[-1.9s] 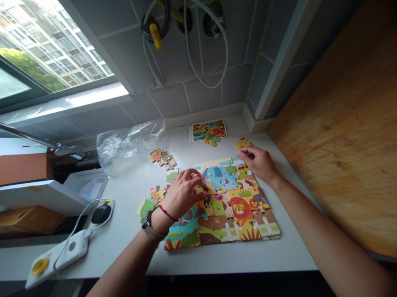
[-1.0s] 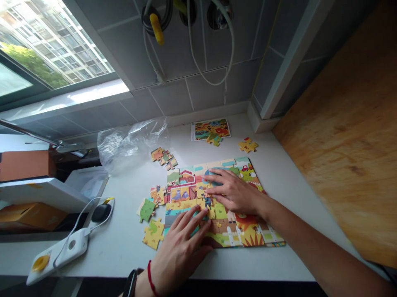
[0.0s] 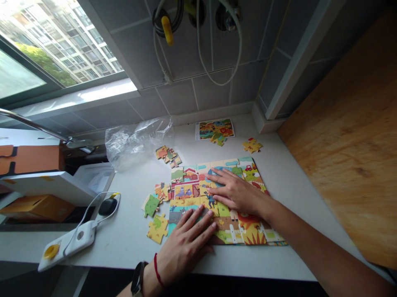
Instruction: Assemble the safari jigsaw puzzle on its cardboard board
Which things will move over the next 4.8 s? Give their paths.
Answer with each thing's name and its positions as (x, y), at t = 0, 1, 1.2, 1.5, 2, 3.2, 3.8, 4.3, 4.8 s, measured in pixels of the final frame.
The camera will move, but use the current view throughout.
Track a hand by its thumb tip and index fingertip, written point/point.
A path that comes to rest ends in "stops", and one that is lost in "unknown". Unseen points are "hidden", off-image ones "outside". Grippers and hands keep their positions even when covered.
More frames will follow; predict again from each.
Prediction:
green tree puzzle piece: (151, 205) (151, 205) (151, 205) (151, 205) (151, 205) (174, 184) (251, 158) (248, 165) (243, 166)
left hand: (209, 245)/(217, 224) (210, 228)/(211, 204) (210, 226)/(211, 204) (214, 241)/(214, 205) (216, 240)/(214, 204) (175, 193)/(172, 171) (215, 188)/(219, 182) (216, 189)/(221, 185) (216, 188)/(222, 184)
right hand: (214, 197)/(206, 194) (215, 193)/(203, 193) (215, 196)/(203, 194) (216, 194)/(204, 194) (216, 183)/(211, 170) (221, 174)/(217, 169) (250, 151)/(250, 150) (246, 157)/(248, 157) (241, 160)/(247, 158)

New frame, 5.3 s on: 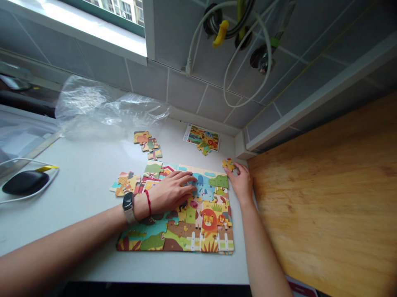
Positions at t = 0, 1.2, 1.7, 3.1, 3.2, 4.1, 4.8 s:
yellow puzzle piece with red spot: (229, 166) (205, 194) (205, 196) (164, 187) (163, 187) (180, 171) (163, 181)
left hand: (192, 195)/(196, 191) (191, 194)/(196, 191) (189, 194)/(196, 189) (146, 196)/(155, 181) (145, 197)/(155, 178) (144, 183)/(153, 174) (143, 177)/(150, 171)
right hand: (227, 167)/(233, 163) (203, 202)/(204, 183) (203, 203)/(199, 188) (166, 194)/(161, 184) (165, 194)/(161, 184) (181, 179)/(180, 171) (167, 191)/(169, 173)

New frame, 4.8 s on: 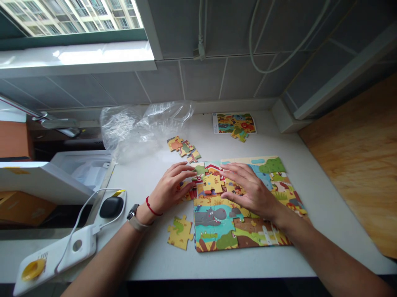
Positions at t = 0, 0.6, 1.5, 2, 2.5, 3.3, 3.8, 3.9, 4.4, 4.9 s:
yellow puzzle piece with red spot: (213, 181) (212, 182) (215, 180) (220, 180) (235, 179) hidden hidden hidden hidden hidden
orange animal puzzle piece: (181, 191) (181, 191) (181, 191) (181, 190) (198, 187) (202, 190) (201, 189) (201, 189) (208, 186) (217, 189)
left hand: (194, 182)/(198, 176) (194, 184)/(198, 177) (168, 173)/(177, 171) (181, 195)/(188, 178) (195, 181)/(192, 179) (190, 190)/(194, 183) (191, 190)/(191, 188) (190, 189)/(191, 187) (199, 190)/(201, 187) (206, 192)/(206, 187)
right hand: (223, 191)/(218, 173) (224, 191)/(216, 179) (227, 182)/(222, 180) (229, 179)/(224, 179) (240, 169)/(236, 166) (220, 208)/(210, 200) (222, 197)/(214, 193) (225, 191)/(217, 188) (233, 184)/(226, 184) (232, 183)/(222, 179)

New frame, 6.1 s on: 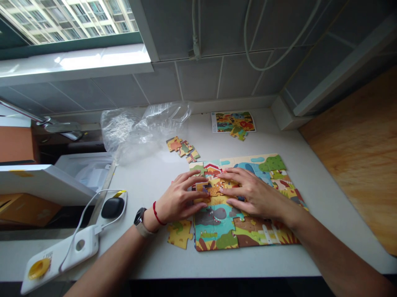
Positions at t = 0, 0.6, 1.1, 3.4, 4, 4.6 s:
yellow puzzle piece with green plant: (180, 233) (180, 233) (180, 233) (179, 232) (193, 200) (209, 191)
cream puzzle piece with green and blue: hidden hidden (179, 190) (170, 193) stops
left hand: (205, 204)/(210, 197) (193, 184)/(198, 179) (173, 199)/(177, 183) (178, 241)/(179, 221) (187, 198)/(184, 195) (201, 207)/(196, 187)
right hand: (228, 198)/(220, 195) (229, 195)/(220, 192) (232, 185)/(221, 181) unknown

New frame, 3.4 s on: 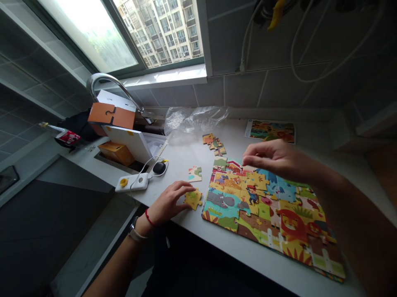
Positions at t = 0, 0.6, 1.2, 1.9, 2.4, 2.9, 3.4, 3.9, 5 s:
yellow puzzle piece with green plant: (194, 199) (210, 175) (224, 175) (223, 175) (224, 177) (248, 181) (259, 184) (278, 199) (278, 198)
cream puzzle piece with green and blue: (195, 174) (195, 174) (195, 174) (195, 174) (195, 174) (195, 173) (195, 175) (194, 173) (240, 189)
left hand: (191, 205)/(196, 191) (205, 172)/(204, 171) (214, 184)/(214, 169) (212, 182)/(215, 172) (213, 186)/(215, 174) (201, 175)/(203, 166) (195, 178)/(199, 167) (194, 175)/(201, 167) (235, 193)/(244, 188)

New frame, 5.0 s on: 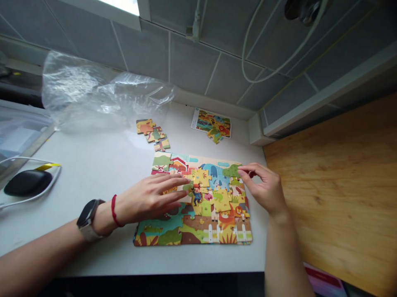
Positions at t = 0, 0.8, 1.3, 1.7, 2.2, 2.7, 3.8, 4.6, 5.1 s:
yellow puzzle piece with green plant: (222, 200) (221, 200) (194, 237) (187, 239) (187, 240) (202, 236) (230, 220) (209, 232) (209, 232)
cream puzzle piece with green and blue: (185, 192) (185, 192) (180, 195) hidden hidden hidden (172, 199) (177, 201) (177, 203)
left hand: (179, 203)/(190, 195) (180, 202)/(189, 196) (178, 203)/(186, 201) (179, 218)/(188, 199) (177, 236)/(192, 204) (178, 219)/(190, 205) (157, 185)/(181, 181) (171, 193)/(184, 195) (176, 200)/(184, 199)
right hand: (241, 170)/(240, 171) (225, 205)/(219, 190) (199, 223)/(200, 224) (193, 221)/(196, 226) (194, 221)/(196, 226) (208, 218)/(209, 221) (237, 214)/(235, 201) (210, 240)/(207, 219) (208, 242)/(207, 224)

